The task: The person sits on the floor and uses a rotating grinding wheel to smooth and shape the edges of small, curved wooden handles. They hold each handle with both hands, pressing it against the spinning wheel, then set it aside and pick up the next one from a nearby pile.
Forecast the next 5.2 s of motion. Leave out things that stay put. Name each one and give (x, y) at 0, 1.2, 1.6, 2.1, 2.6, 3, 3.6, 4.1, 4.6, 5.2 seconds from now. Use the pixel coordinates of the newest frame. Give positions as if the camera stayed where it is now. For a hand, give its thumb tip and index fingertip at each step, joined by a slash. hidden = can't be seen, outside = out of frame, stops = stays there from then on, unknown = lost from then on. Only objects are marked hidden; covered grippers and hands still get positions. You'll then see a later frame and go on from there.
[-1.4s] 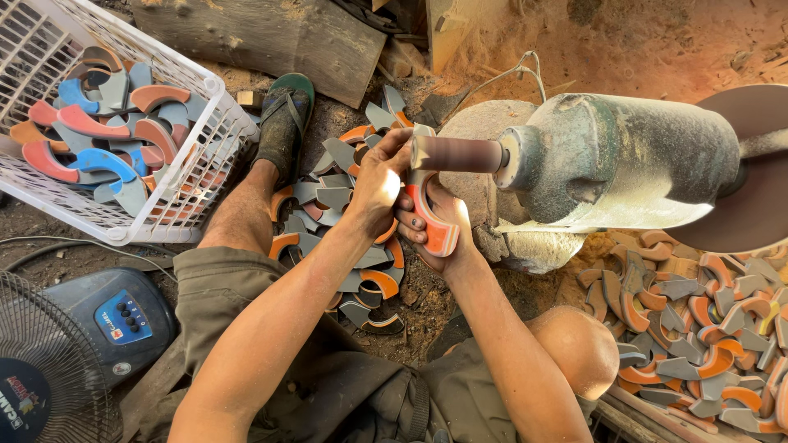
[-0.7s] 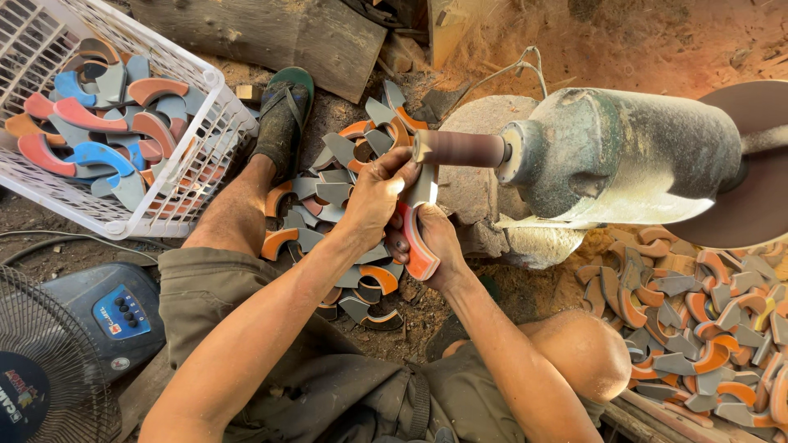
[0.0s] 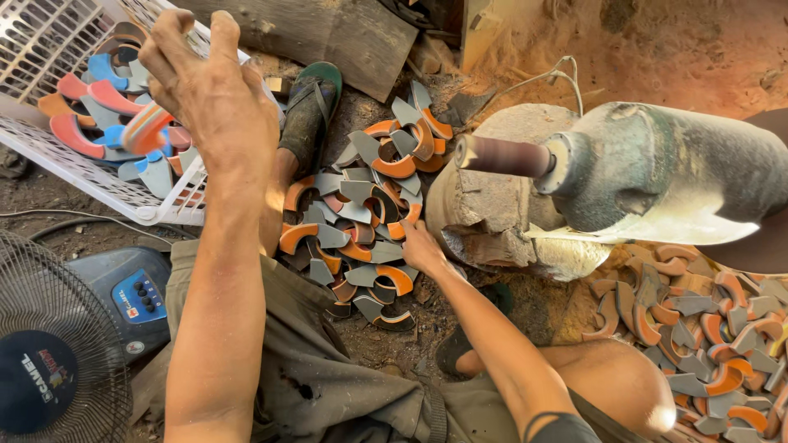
red curved handle with grey end: (145, 128) (90, 100) stops
orange curved handle with grey end: (408, 219) (456, 218) (467, 214) (468, 211) (466, 208) (466, 188) (469, 138) (466, 165) (462, 209) (469, 223)
left hand: (245, 72)/(231, 35) (457, 180)/(461, 182) (463, 189)/(479, 175) (464, 185)/(480, 174) (464, 171)/(478, 173) (458, 144)/(467, 147) (458, 103)/(462, 113) (456, 126)/(462, 133) (456, 168)/(468, 170) (474, 195)/(482, 188)
right hand: (407, 244)/(403, 219) (419, 252)/(439, 217) (438, 230)/(439, 219) (440, 227)/(439, 224) (443, 235)/(441, 231) (450, 219)/(446, 223) (456, 187)/(454, 194) (451, 208)/(446, 214) (444, 235)/(438, 232) (424, 239)/(428, 228)

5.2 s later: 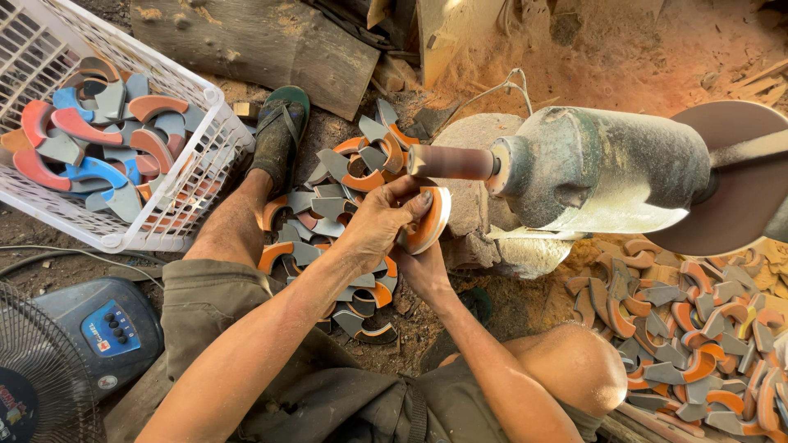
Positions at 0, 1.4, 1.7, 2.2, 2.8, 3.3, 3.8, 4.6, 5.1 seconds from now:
orange curved handle with grey end: (430, 223) (420, 139) (418, 164) (415, 209) (418, 225) (415, 219) (416, 212) (415, 158) (413, 175)
left hand: (428, 195)/(437, 188) (402, 108)/(407, 115) (401, 125)/(407, 132) (406, 164)/(417, 165) (413, 193)/(421, 188) (413, 182)/(419, 179) (406, 160)/(414, 163) (397, 117)/(402, 123) (398, 129)/(405, 135)
right hand: (390, 243)/(393, 232) (406, 185)/(404, 190) (398, 204)/(389, 215) (383, 228)/(377, 229) (366, 246)/(367, 226) (358, 240)/(356, 220) (375, 232)/(367, 226) (394, 188)/(386, 198) (390, 201)/(379, 211)

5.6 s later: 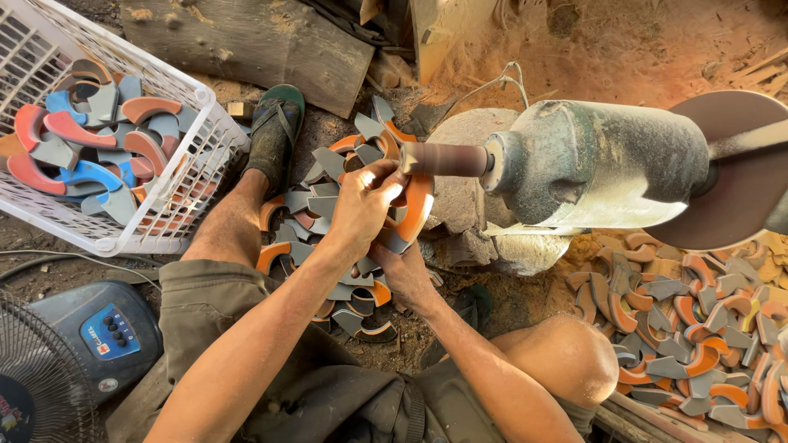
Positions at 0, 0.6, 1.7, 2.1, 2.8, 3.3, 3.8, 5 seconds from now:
orange curved handle with grey end: (416, 209) (417, 220) (427, 213) (422, 186) (424, 160) (425, 212) (423, 224) (418, 155)
left hand: (403, 173)/(410, 167) (401, 187)/(417, 178) (406, 162)/(423, 158) (407, 120)/(416, 125) (405, 95)/(424, 104) (403, 164)/(420, 158) (403, 187)/(415, 183) (401, 107)/(401, 113)
right hand: (368, 243)/(359, 229) (441, 250)/(424, 239) (449, 218)/(440, 226) (439, 199)/(430, 204) (440, 185)/(432, 187) (449, 220)/(440, 226) (446, 238)/(436, 236) (424, 171)/(409, 179)

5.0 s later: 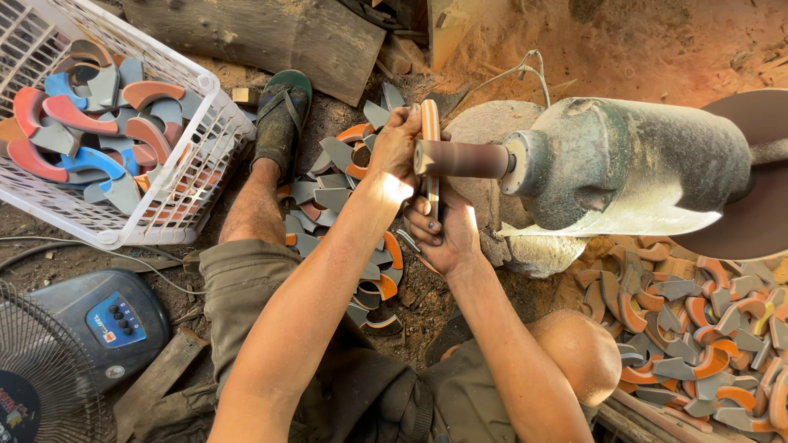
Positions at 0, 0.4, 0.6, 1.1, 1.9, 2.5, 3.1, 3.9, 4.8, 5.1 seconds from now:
orange curved handle with grey end: (431, 160) (428, 202) (430, 230) (437, 237) (430, 235) (432, 225) (429, 245) (449, 141) (443, 155) (434, 173)
left hand: (415, 108)/(414, 115) (416, 151)/(419, 152) (417, 176)/(423, 175) (419, 205)/(423, 191) (426, 179)/(441, 174) (424, 160)/(437, 152) (421, 189)/(434, 184) (435, 153)/(444, 146) (431, 179)/(445, 168) (431, 157)/(437, 150)
right hand: (438, 178)/(422, 186) (437, 221)/(422, 230) (448, 237)/(427, 249) (459, 249)/(429, 236) (437, 206)/(421, 209) (431, 199)/(415, 206) (441, 220)/(417, 228) (421, 196)/(411, 194) (420, 217)/(419, 228) (420, 211)/(431, 211)

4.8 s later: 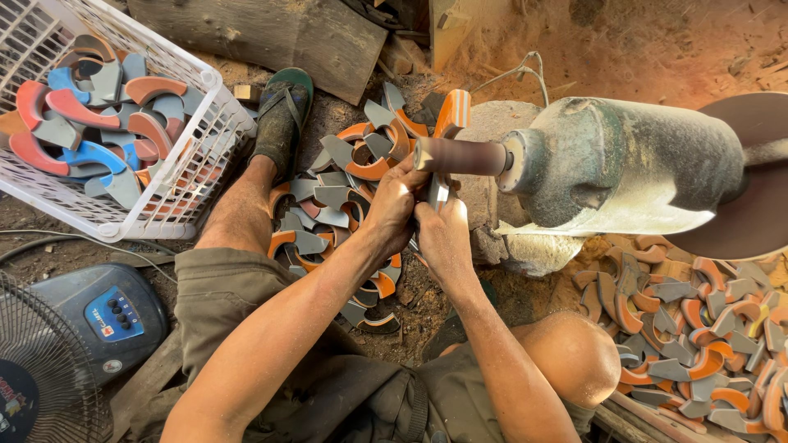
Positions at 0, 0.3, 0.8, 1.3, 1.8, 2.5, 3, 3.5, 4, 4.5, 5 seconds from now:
orange curved handle with grey end: (443, 145) (434, 162) (438, 163) (429, 203) (432, 166) (427, 197) (430, 172) (435, 148) (428, 177) (420, 203) (413, 217)
left hand: (431, 169)/(444, 158) (431, 147)/(437, 140) (430, 142)/(436, 140) (415, 184)/(426, 185) (425, 148)/(437, 147) (411, 175)/(422, 176) (417, 147)/(433, 149) (419, 121)/(430, 130) (409, 155)/(413, 162) (400, 178)/(403, 185) (390, 199)/(397, 201)
right hand: (419, 207)/(418, 218) (419, 200)/(430, 201) (427, 202)/(440, 205) (429, 235)/(444, 236) (435, 200)/(440, 198) (443, 224)/(444, 228) (436, 205)/(434, 206) (426, 184)/(426, 187) (439, 211)/(437, 208) (442, 230)/(434, 225) (439, 244)/(428, 232)

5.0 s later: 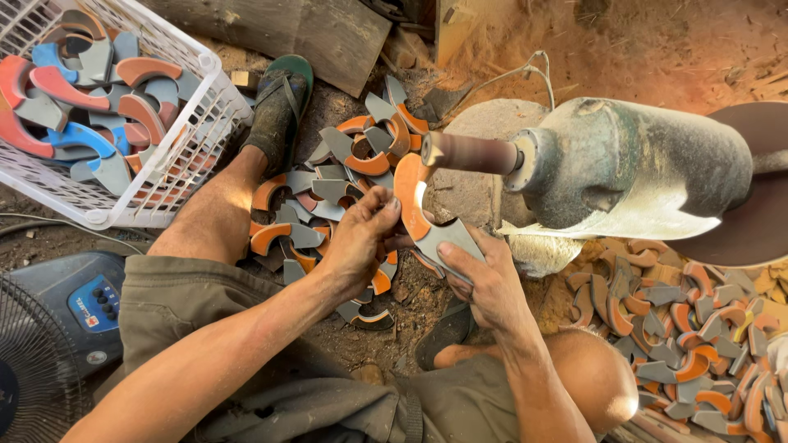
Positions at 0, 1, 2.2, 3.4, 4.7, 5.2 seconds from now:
orange curved handle with grey end: (419, 219) (427, 210) (432, 162) (428, 165) (434, 199) (433, 201)
left hand: (395, 200)/(402, 203) (410, 182)/(423, 189) (421, 88)/(436, 85) (399, 96)/(417, 98) (422, 130)/(438, 148) (421, 139)/(445, 149)
right hand: (445, 247)/(433, 235) (439, 239)/(445, 237) (446, 193)/(427, 199) (452, 191)/(429, 189) (430, 225)/(413, 206) (429, 221)/(415, 207)

